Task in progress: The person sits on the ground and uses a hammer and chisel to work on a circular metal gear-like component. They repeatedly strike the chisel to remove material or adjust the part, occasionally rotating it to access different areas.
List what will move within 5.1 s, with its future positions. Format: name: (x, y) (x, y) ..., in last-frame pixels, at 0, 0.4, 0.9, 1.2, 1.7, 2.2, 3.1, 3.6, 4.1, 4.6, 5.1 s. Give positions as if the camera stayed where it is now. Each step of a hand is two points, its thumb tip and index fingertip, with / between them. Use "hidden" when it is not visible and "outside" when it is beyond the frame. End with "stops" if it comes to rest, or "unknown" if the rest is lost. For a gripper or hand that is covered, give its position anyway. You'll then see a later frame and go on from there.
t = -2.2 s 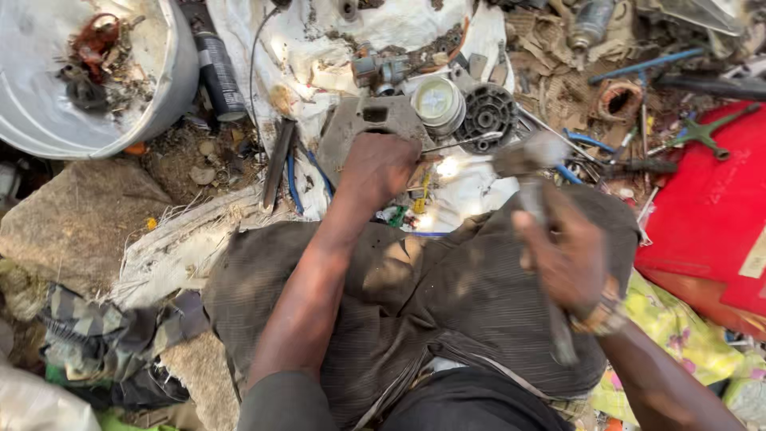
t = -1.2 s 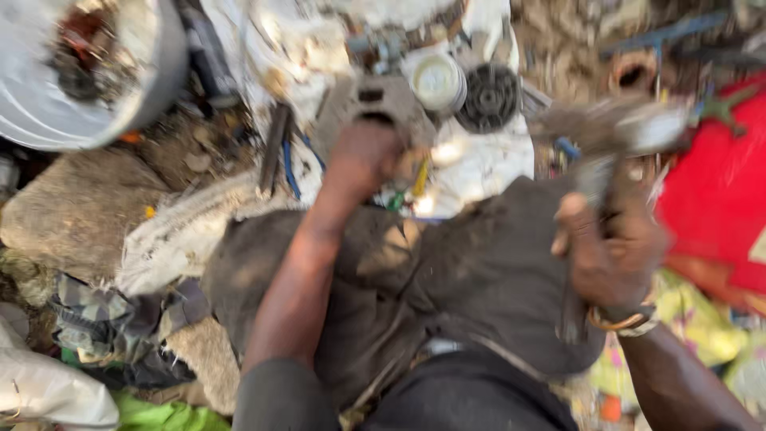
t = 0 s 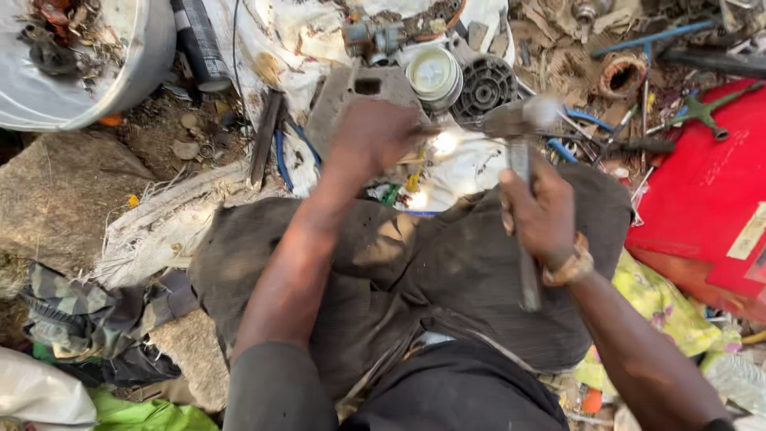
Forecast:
metal-handled hammer: (521, 165) (531, 173) (513, 173) (547, 176) (486, 161) (564, 182) (487, 164) (443, 199) stops
rusty sprocket with hub: (407, 141) (401, 146) (409, 136) (410, 133) (410, 132) (397, 128) (395, 129) (414, 132) (399, 136) (416, 134) (413, 137)
silver open-ended wrench: (452, 128) (456, 136) (450, 128) (466, 126) (446, 127) (446, 120) (443, 127) (434, 139) (426, 148) (441, 143) (444, 139)
left hand: (417, 129)/(402, 127) (411, 138)/(402, 135) (422, 135)/(412, 126) (418, 136)/(402, 132) (405, 131)/(401, 131) (389, 132)/(394, 111) (393, 136)/(394, 115) (417, 170)/(419, 150) (377, 123)/(376, 102) (384, 114)/(383, 93) (425, 98)/(398, 83)
right hand: (516, 176)/(516, 178) (507, 172)/(510, 187) (501, 175)/(497, 170) (513, 170)/(513, 168) (489, 166)/(483, 165) (547, 188)/(540, 177) (481, 163)/(474, 162) (464, 141)/(463, 127) (445, 151)/(457, 142) (456, 138)/(462, 123) (456, 133)/(463, 113)

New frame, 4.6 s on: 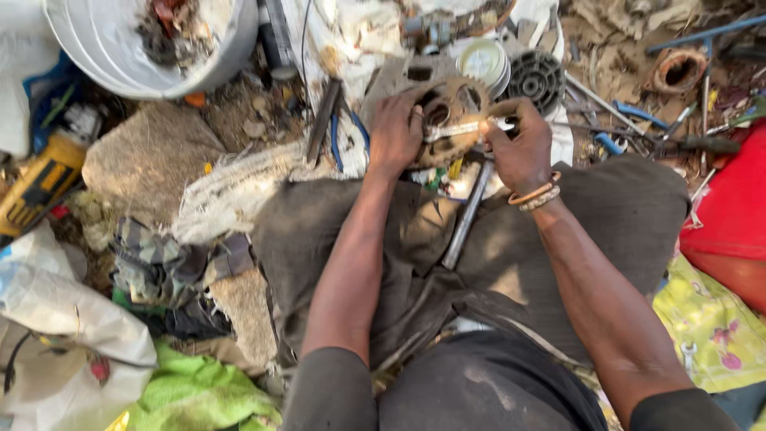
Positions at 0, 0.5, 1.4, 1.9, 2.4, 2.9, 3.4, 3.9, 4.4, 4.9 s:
silver open-ended wrench: (469, 127) (474, 126) (479, 121) (495, 155) (463, 174) (432, 165) (442, 159) (463, 82) (458, 117) (453, 154)
left hand: (417, 102)/(419, 83) (456, 84)/(433, 74) (458, 77)/(437, 91) (443, 71)/(413, 91) (437, 70)/(412, 86) (434, 68)/(413, 82) (432, 69)/(414, 62) (437, 73)/(424, 78) (415, 77)/(420, 95) (405, 73)/(410, 83)
right hand: (485, 122)/(491, 107) (486, 120)/(494, 101) (488, 109)/(496, 95) (520, 155)/(522, 152) (473, 191)/(468, 198) (427, 174)/(422, 175) (439, 171)/(424, 182) (452, 69)/(466, 61) (401, 65)/(414, 69) (444, 195)/(439, 189)

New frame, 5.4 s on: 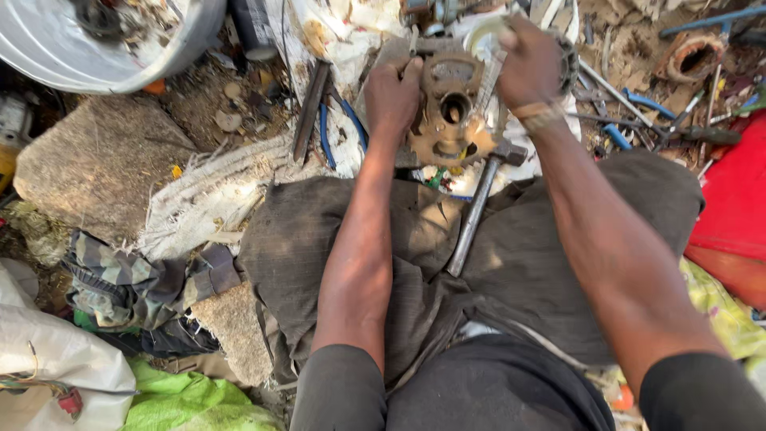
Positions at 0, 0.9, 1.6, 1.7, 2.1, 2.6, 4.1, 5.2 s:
silver open-ended wrench: (488, 81) (526, 115) (514, 137) (514, 131) (459, 69) (473, 154) (473, 77) (520, 111)
right hand: (512, 33)/(495, 20) (581, 107)/(573, 92) (543, 145)/(549, 131) (547, 138)/(554, 125) (446, 24)/(431, 13) (479, 210)/(465, 200) (473, 67)/(466, 11) (515, 100)/(516, 98)

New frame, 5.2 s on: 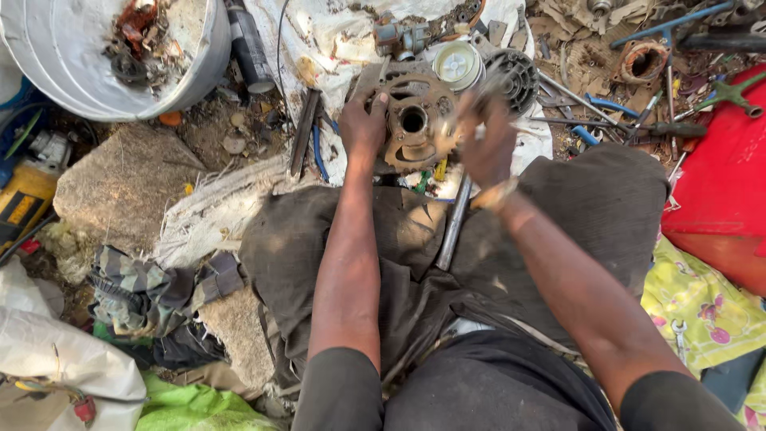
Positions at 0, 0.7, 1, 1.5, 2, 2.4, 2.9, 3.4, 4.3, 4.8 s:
rusty sprocket with hub: (413, 119) (410, 91) (404, 82) (396, 73) (409, 104) (409, 104) (409, 104) (409, 104) (408, 104) (421, 120)
silver open-ended wrench: (469, 110) (558, 96) (569, 88) (549, 87) (530, 86) (531, 80) (484, 156) (498, 57) (472, 74) (502, 122)
left hand: (382, 92)/(372, 86) (441, 101)/(419, 92) (433, 102)/(407, 95) (413, 87)/(393, 88) (290, 291)/(284, 284) outside (365, 77)/(352, 76) (358, 122)/(344, 137) (371, 120)/(360, 138) (370, 124)/(365, 129)
right hand: (462, 101)/(465, 100) (504, 105)/(511, 107) (509, 87)/(515, 92) (504, 78)/(508, 86) (532, 73)/(534, 68) (530, 81)/(544, 67) (478, 125)/(465, 133) (482, 63)/(484, 45) (456, 85)/(458, 69) (507, 113)/(542, 82)

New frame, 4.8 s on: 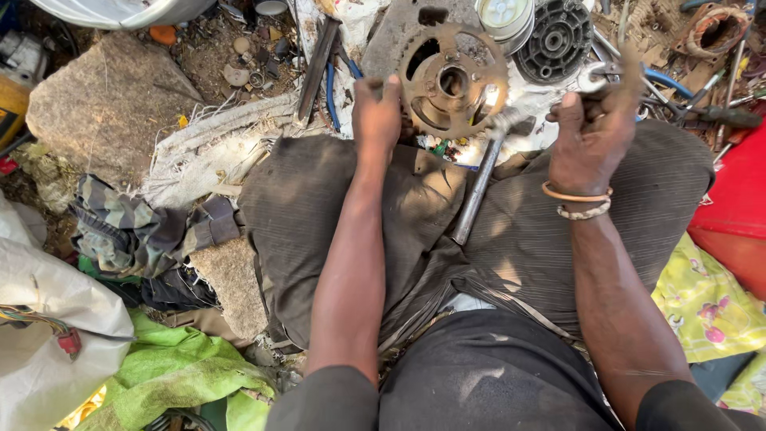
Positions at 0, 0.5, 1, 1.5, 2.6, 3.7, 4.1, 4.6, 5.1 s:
metal-handled hammer: (488, 168) (488, 168) (488, 168) (488, 168) (488, 168) (488, 168) (494, 152) (508, 147) (612, 84)
rusty sprocket with hub: (452, 81) (449, 79) (449, 79) (448, 75) (449, 68) (451, 65) (447, 44) (410, 45) (405, 42)
silver open-ended wrench: (557, 102) (534, 126) (468, 144) (439, 144) (464, 118) (489, 127) (500, 90) (514, 48) (512, 45)
left hand: (395, 79)/(387, 84) (398, 81)/(392, 89) (402, 86)/(396, 90) (398, 87)/(401, 95) (404, 92)/(415, 101) (466, 73)/(476, 53) (491, 40)/(490, 44) (473, 46)/(470, 42) (470, 32)/(469, 39)
right hand: (566, 92)/(618, 60) (558, 136)/(577, 129) (489, 167)/(489, 168) (438, 172)/(427, 172) (475, 142)/(479, 123) (530, 140)/(518, 130) (494, 144)/(513, 130) (492, 154)/(507, 136) (577, 107)/(634, 54)

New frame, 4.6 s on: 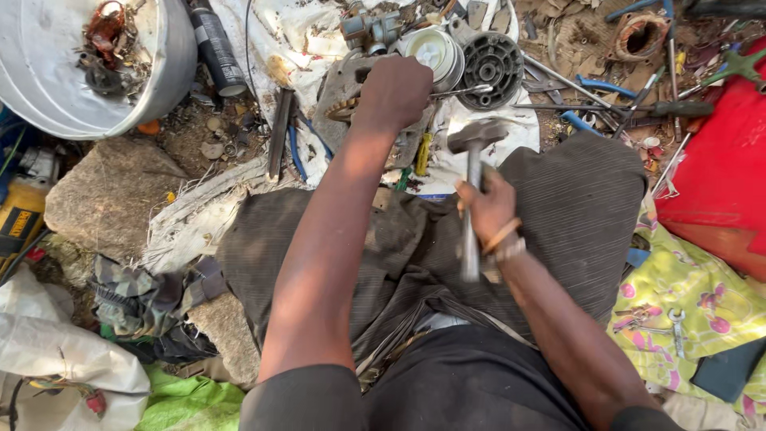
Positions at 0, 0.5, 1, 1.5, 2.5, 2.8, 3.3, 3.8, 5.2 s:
metal-handled hammer: (474, 177) (516, 120) (549, 117) (660, 109) (615, 113) (489, 123) (509, 142) (497, 130) (561, 134)
rusty sprocket with hub: (365, 105) (361, 103) (363, 110) (362, 108) (363, 120) (347, 110) (393, 120) (393, 134) (395, 132)
silver open-ended wrench: (455, 92) (454, 90) (451, 97) (450, 88) (448, 102) hidden hidden hidden (443, 109)
left hand: (418, 97)/(415, 94) (414, 86)/(415, 91) (412, 84)/(412, 86) (410, 85)/(409, 89) (416, 98)/(417, 102) (414, 96)/(414, 99) (399, 112)/(391, 114) (404, 115)/(396, 113) (404, 125)/(395, 123)
right hand: (459, 185)/(473, 166) (496, 142)/(536, 89) (522, 141)/(562, 94) (606, 147)/(617, 126) (568, 137)/(621, 92) (480, 148)/(501, 109) (497, 149)/(521, 119) (480, 147)/(515, 76) (540, 156)/(557, 124)

